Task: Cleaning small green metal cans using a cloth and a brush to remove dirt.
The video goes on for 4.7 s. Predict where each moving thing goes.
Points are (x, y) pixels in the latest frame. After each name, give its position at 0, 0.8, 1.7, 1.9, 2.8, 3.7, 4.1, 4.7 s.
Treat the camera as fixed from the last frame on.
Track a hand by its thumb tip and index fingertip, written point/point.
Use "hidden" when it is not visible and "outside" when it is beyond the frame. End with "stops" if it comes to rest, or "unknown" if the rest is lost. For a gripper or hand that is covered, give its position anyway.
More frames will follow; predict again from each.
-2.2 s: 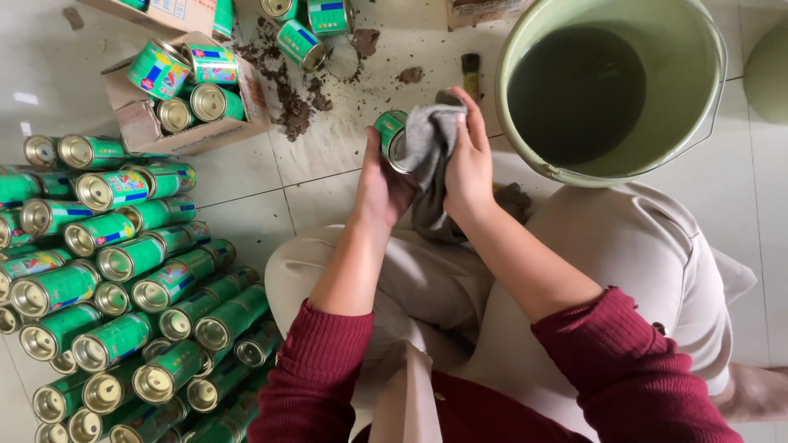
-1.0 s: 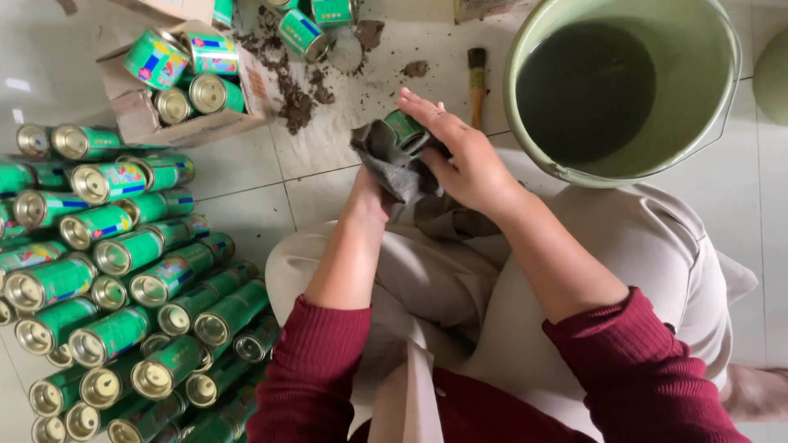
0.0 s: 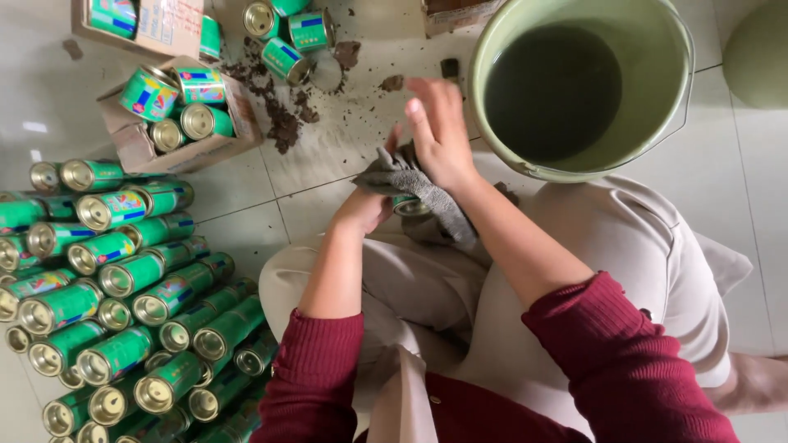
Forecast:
small green metal can: (409, 194) (388, 165) (358, 153) (363, 153) (329, 162) (393, 134) (382, 158) (384, 157)
dark grey cloth: (416, 187) (407, 149) (351, 161) (357, 155) (342, 191) (401, 121) (389, 141) (400, 123)
left hand: (406, 159)/(394, 127) (378, 142)/(376, 149) (340, 134)/(363, 134) (337, 139)/(363, 134) (294, 158)/(313, 121) (380, 165)/(354, 104) (353, 136)/(363, 114) (356, 136)/(395, 126)
right hand: (413, 103)/(406, 85) (428, 103)/(441, 134) (351, 187)/(356, 167) (375, 166)/(378, 139) (354, 219)/(377, 143) (398, 114)/(403, 110) (394, 140)/(415, 164) (413, 114)/(444, 65)

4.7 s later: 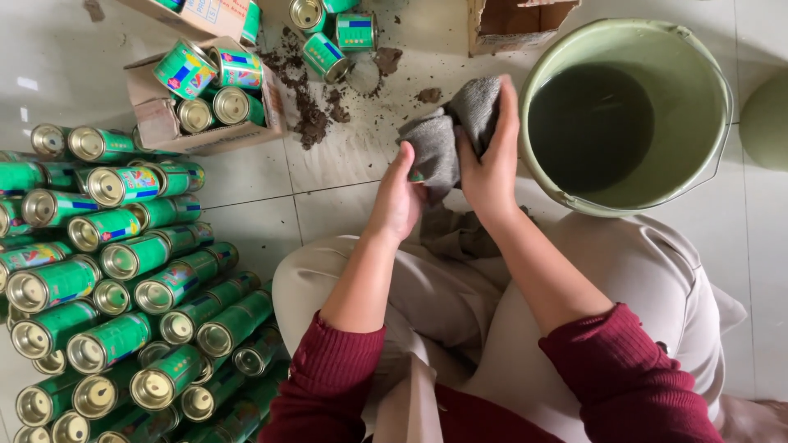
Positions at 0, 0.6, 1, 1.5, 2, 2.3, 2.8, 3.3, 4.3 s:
small green metal can: (427, 166) (450, 151) (444, 155) (412, 164) (411, 167) (415, 170) (409, 170) (412, 171) (419, 162)
dark grey cloth: (448, 135) (472, 126) (482, 127) (485, 149) (419, 195) (433, 174) (424, 202) (427, 183) (437, 158)
left hand: (405, 143)/(438, 137) (439, 178)/(431, 126) (454, 194)/(432, 128) (433, 173)/(416, 138) (416, 155)/(418, 133) (419, 159)/(429, 140) (412, 158)/(416, 143) (426, 162)/(423, 139) (443, 180)/(430, 145)
right hand: (463, 128)/(506, 85) (480, 118)/(464, 98) (482, 129)/(493, 99) (456, 153)/(478, 125) (434, 190)/(403, 177) (453, 176)/(423, 150) (432, 209)/(411, 184) (445, 195)/(420, 160) (462, 162)/(418, 149)

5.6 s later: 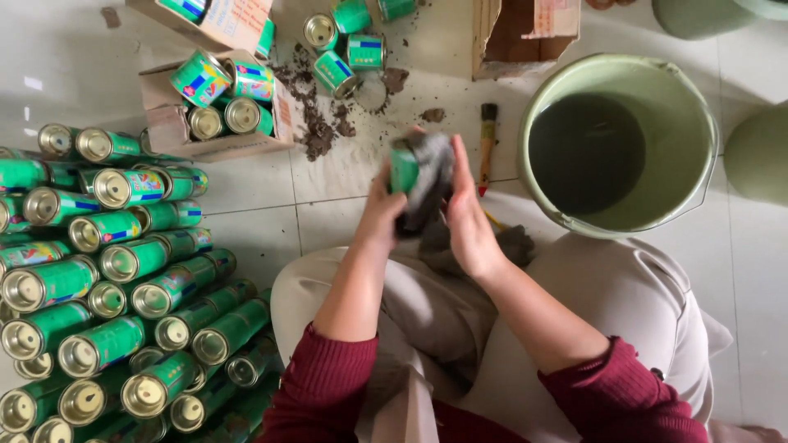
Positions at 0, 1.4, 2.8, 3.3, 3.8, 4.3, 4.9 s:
small green metal can: (408, 171) (442, 188) (450, 177) (353, 158) (379, 157) (399, 176) (425, 202)
dark grey cloth: (427, 176) (448, 152) (478, 161) (415, 185) (424, 182) (498, 234) hidden
light grey-beige cloth: (474, 246) (474, 246) (474, 246) (474, 246) (451, 286) (491, 194) (432, 198)
left hand: (419, 202)/(414, 144) (420, 184)/(427, 133) (472, 202)/(443, 159) (330, 157)/(363, 142) (360, 147)/(404, 142) (439, 167)/(463, 161) (444, 201)/(447, 162)
right hand: (461, 195)/(455, 135) (467, 163)/(471, 122) (505, 139)/(477, 148) (452, 224)/(452, 200) (484, 271)/(463, 264) (533, 176)/(491, 168) (435, 203)/(426, 170)

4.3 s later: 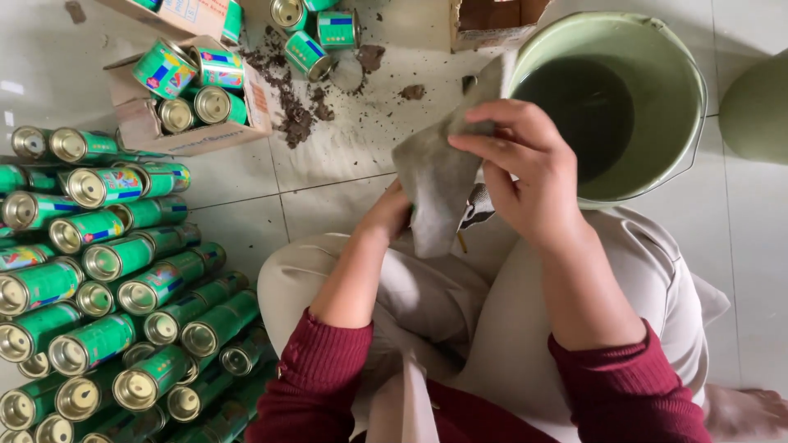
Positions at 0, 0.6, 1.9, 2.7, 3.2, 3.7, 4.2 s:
small green metal can: (370, 156) (396, 181) (420, 190) (367, 136) (376, 133) (390, 135) (432, 170)
dark grey cloth: (473, 209) hidden hidden (410, 170) (405, 176) (402, 180) (394, 168)
light grey-beige cloth: (443, 166) (395, 175) (423, 133) (452, 134) (400, 144) (434, 151) (433, 128)
left hand: (406, 143)/(435, 136) (413, 178)/(418, 138) (441, 204)/(431, 148) (345, 139)/(389, 125) (351, 136)/(401, 118) (390, 149)/(390, 109) (437, 211)/(405, 120)
right hand: (499, 146)/(453, 140) (405, 181)/(395, 147) (451, 117)/(429, 100) (472, 146)/(480, 124) (408, 165)/(385, 155) (449, 138)/(440, 116) (433, 186)/(435, 116)

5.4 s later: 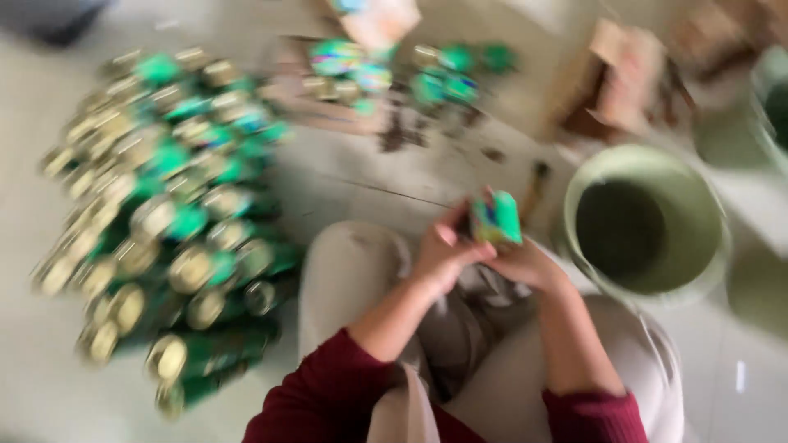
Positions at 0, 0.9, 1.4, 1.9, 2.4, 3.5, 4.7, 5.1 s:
small green metal can: (495, 218) outside (194, 334) (204, 340) hidden hidden hidden hidden
dark grey cloth: (465, 221) (468, 205) (472, 196) (476, 189) (469, 216) (468, 202) (508, 172) (518, 188)
light grey-beige cloth: (492, 265) (474, 248) (471, 233) (469, 222) (472, 267) (492, 263) stops
small green metal can: (430, 90) (430, 90) (430, 90) (430, 90) (430, 90) (442, 85) (479, 156) (484, 177)
left hand: (485, 249)/(474, 205) (100, 422)/(18, 440) (213, 336)/(179, 327) (205, 342)/(189, 333) (234, 290)/(215, 277) (456, 92)/(434, 76) (467, 145)/(495, 155) (479, 170)/(503, 179)
right hand: (463, 249)/(486, 245) (460, 216)/(469, 212) unknown

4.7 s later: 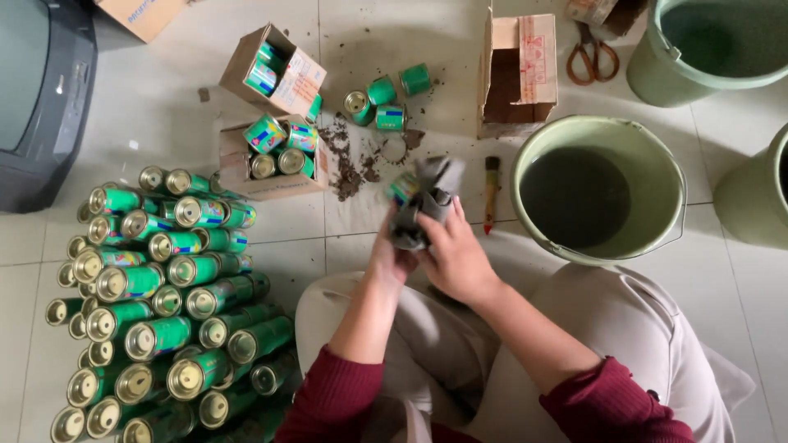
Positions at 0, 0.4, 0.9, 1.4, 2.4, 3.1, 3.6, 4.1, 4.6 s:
dark grey cloth: (425, 203) (437, 216) (471, 196) (440, 193) (446, 200) (457, 192) (471, 199) (457, 199) (458, 237)
small green metal can: (404, 192) (419, 208) (435, 216) (421, 209) (433, 218) (438, 235) (443, 217) (447, 241) (441, 232)
left hand: (386, 188)/(418, 186) (410, 204)/(437, 203) (413, 210)/(442, 207) (430, 213)/(433, 204) (452, 235)/(431, 195) (462, 248)/(417, 186) (453, 240)/(427, 188) (458, 265)/(447, 210) (447, 262)/(420, 213)
right hand: (416, 250)/(417, 214) (422, 246)/(422, 221) (480, 206)/(483, 185) (421, 245)/(426, 214) (444, 228)/(449, 219) (443, 218)/(447, 201) (493, 195)/(480, 191) (457, 207)/(459, 179) (454, 216)/(441, 224)

